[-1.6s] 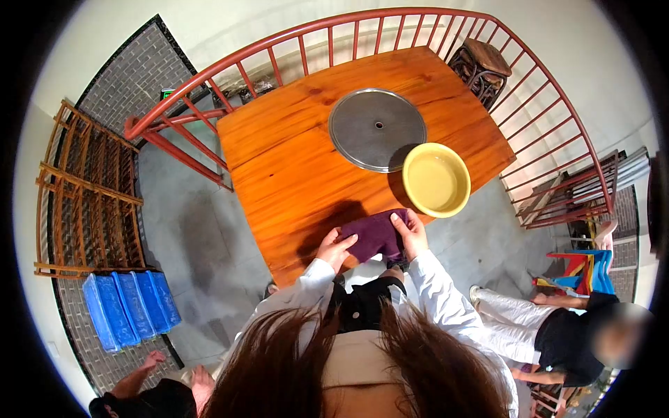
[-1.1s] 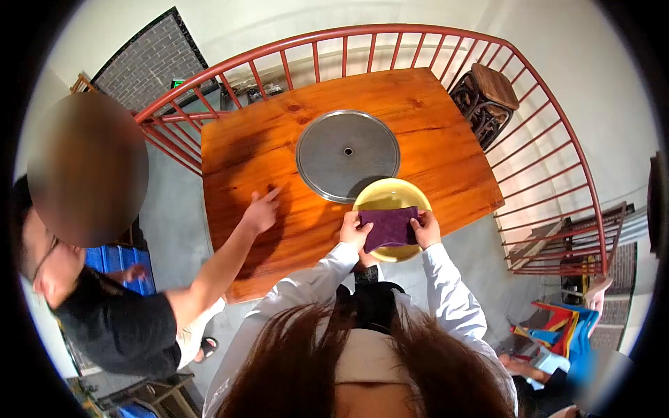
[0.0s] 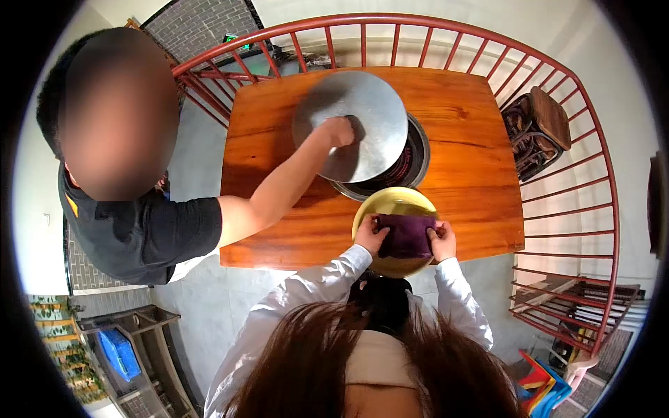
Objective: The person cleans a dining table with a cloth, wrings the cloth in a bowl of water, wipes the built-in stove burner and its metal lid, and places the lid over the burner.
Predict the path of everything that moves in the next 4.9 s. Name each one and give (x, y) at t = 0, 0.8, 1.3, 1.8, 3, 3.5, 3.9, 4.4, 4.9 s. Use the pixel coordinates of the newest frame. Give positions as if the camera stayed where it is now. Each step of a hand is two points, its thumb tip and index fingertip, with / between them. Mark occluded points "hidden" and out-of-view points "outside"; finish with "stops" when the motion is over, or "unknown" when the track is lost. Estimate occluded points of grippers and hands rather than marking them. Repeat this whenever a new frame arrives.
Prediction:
left hand: (387, 228)/(378, 215) (382, 232)/(374, 220) (384, 232)/(375, 210) (389, 249)/(393, 229) (386, 218)/(375, 215) (390, 223)/(367, 212) (383, 213)/(382, 218) (388, 223)/(383, 224) (386, 224)/(382, 225)
right hand: (429, 229)/(432, 225) (419, 229)/(427, 227) (413, 233)/(421, 220) (399, 243)/(396, 232) (401, 233)/(403, 223) (400, 241)/(402, 221) (406, 235)/(402, 221) (404, 222)/(397, 227) (406, 218)/(397, 223)

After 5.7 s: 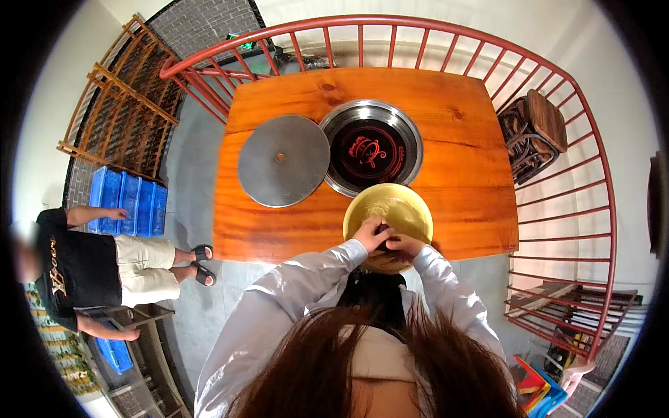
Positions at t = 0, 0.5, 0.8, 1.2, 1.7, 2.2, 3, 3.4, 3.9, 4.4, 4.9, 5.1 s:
purple cloth: (384, 236) (386, 238) (390, 240) (384, 239) (382, 235) (382, 237) (386, 238) (389, 229) (390, 236) (394, 228) (466, 229) (469, 250)
left hand: (391, 232)/(383, 228) (396, 240)/(387, 231) (398, 244)/(391, 228) (391, 228)/(382, 225) (387, 226)/(380, 228) (385, 225)/(381, 229) (389, 230)/(380, 226) (385, 233)/(382, 219) (388, 240)/(379, 223) (380, 213)/(376, 199) (361, 242)/(358, 240) (361, 246)/(360, 244)
right hand: (386, 242)/(375, 232) (381, 258)/(377, 244) (383, 258)/(380, 248) (373, 249)/(373, 235) (373, 245)/(381, 236) (375, 245)/(383, 239) (377, 247)/(390, 227) (393, 233)/(403, 228) (397, 232)/(405, 226) (397, 227)/(394, 209) (487, 231)/(480, 216) (493, 252)/(485, 236)

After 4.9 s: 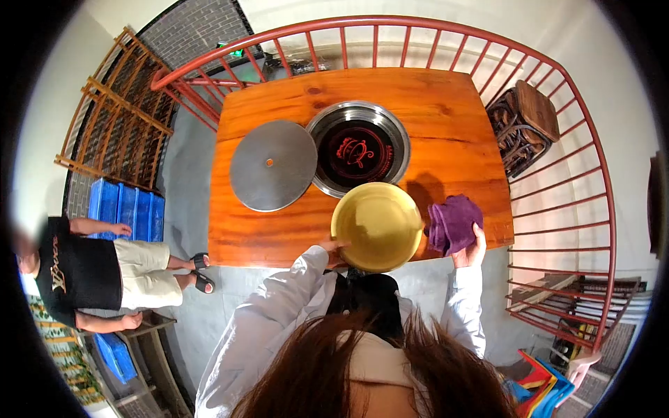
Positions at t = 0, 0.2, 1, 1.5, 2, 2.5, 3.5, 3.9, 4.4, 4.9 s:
purple cloth: (454, 224) (458, 246) (468, 304) (471, 309) (458, 252) (384, 179) (377, 127) (347, 120) (365, 117) (389, 133)
yellow plastic bowl: (376, 227) (377, 227) (455, 223) (475, 223) stops
left hand: (350, 242)/(347, 240) (351, 246)/(350, 244) (427, 237)/(426, 222) (452, 234)/(453, 219) (428, 223)/(424, 223) (334, 219)/(334, 199) (343, 172)/(342, 160) stops
right hand: (475, 225)/(467, 210) (483, 246)/(475, 231) (486, 315)/(484, 292) (490, 320)/(488, 297) (483, 264)/(475, 244) (389, 176)/(391, 168) (361, 124)/(370, 117) (329, 128)/(332, 121) (353, 121)/(358, 113) (380, 134)/(390, 132)

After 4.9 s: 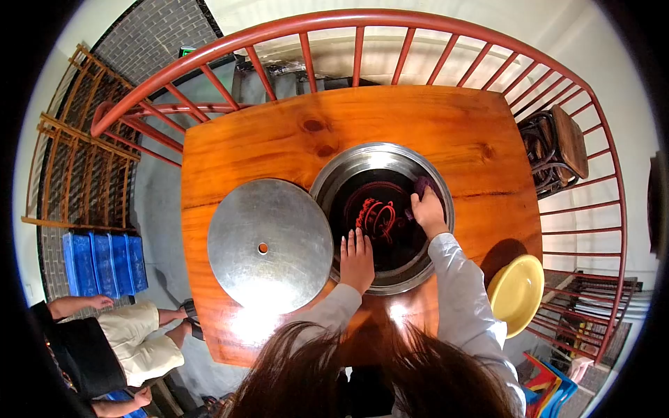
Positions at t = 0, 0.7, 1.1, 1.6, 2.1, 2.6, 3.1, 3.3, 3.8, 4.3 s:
purple cloth: (424, 191) (430, 234) (412, 258) (408, 231) (392, 192) (368, 189) (404, 210) (372, 230) (363, 201) (393, 188)
left hand: (367, 253)/(365, 235) (368, 253)/(366, 235) (367, 255)/(364, 235) (370, 284)/(366, 283) stops
right hand: (414, 193)/(424, 188) (415, 239)/(429, 235) (406, 266)/(414, 262) (391, 249)/(413, 222) (366, 199)/(376, 175) (351, 210)/(345, 185) (383, 228)/(383, 204) (360, 260)/(351, 239) (347, 234)/(337, 214) (373, 206)/(374, 180)

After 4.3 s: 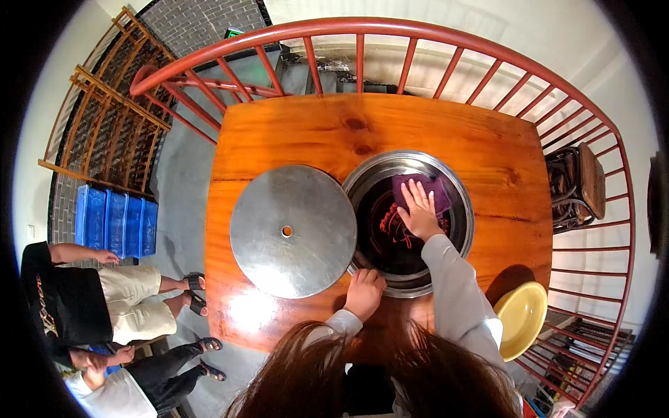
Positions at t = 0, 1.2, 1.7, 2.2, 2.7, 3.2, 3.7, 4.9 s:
purple cloth: (421, 195) (393, 244) (391, 235) (388, 214) (388, 188) (417, 191) (423, 232) (401, 248)
left hand: (384, 285)/(381, 283) (382, 285)/(380, 283) (384, 283)/(382, 280) (384, 283)/(381, 282) (384, 283)/(379, 283) (384, 284)/(380, 283) (384, 285)/(381, 284) (373, 294)/(374, 287)
right hand: (400, 209)/(405, 185) (381, 278)/(370, 254) (379, 271)/(365, 250) (372, 246)/(364, 226) (367, 213)/(362, 192) (400, 208)/(403, 182) (408, 260)/(408, 232) (397, 277)/(379, 266)

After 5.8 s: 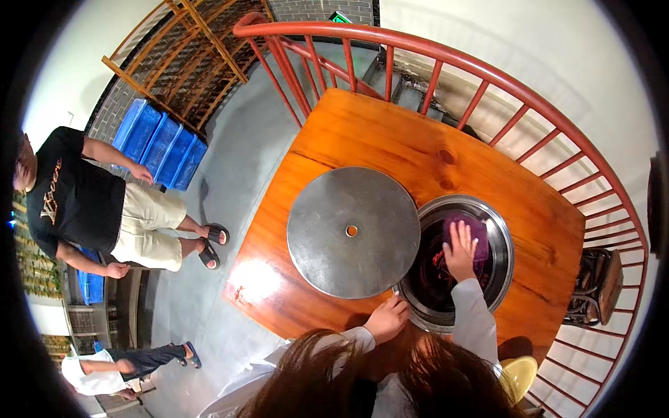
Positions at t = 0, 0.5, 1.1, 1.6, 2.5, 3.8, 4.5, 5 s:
purple cloth: (465, 237) (468, 283) (441, 273) (440, 299) (454, 302) (463, 298) (517, 247) (488, 199)
right hand: (446, 246)/(454, 224) (451, 297)/(462, 275) (423, 293)/(419, 271) (431, 315)/(431, 302) (451, 322)/(446, 317) (477, 291)/(473, 286) (505, 265)/(510, 244) (476, 216)/(476, 196)

